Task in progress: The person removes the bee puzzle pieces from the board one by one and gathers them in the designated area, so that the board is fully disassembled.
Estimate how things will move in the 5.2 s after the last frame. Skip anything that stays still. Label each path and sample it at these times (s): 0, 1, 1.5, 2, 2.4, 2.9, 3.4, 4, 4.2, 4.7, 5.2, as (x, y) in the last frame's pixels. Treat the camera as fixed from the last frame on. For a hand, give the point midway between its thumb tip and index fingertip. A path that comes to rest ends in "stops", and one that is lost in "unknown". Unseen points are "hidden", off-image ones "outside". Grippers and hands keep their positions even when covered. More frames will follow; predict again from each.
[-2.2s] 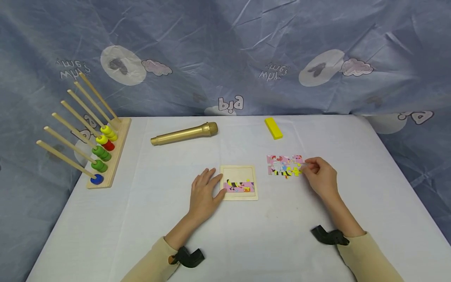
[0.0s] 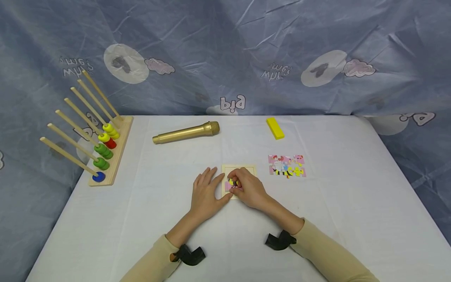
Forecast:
pink bee puzzle corner piece with tail: (230, 185) (253, 177) (284, 178) (277, 182) stops
right hand: (235, 185) (259, 172) (290, 175) (285, 179) (283, 181) (284, 180) (268, 177) (242, 182) (241, 183) (241, 186) (243, 187)

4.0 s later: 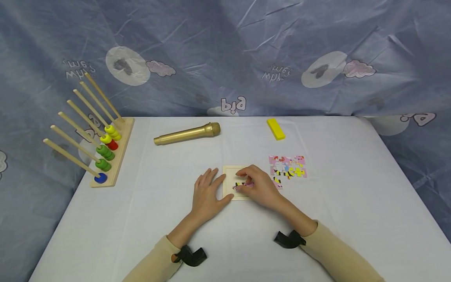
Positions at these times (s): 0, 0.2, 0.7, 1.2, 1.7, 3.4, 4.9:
pink bee puzzle edge piece with stripes: (240, 186) (240, 186) (240, 187) (240, 187) (241, 186) (291, 182) hidden
right hand: (242, 183) (241, 184) (242, 187) (244, 188) (244, 187) (296, 179) (270, 177)

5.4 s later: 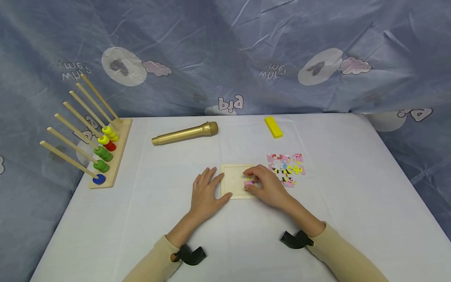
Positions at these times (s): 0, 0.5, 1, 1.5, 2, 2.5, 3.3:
pink puzzle corner piece with honey pot: (249, 186) (249, 186) (249, 186) (249, 185) (251, 180) (283, 173) (304, 179)
right hand: (249, 182) (251, 184) (251, 186) (251, 186) (252, 181) (285, 174) (311, 175)

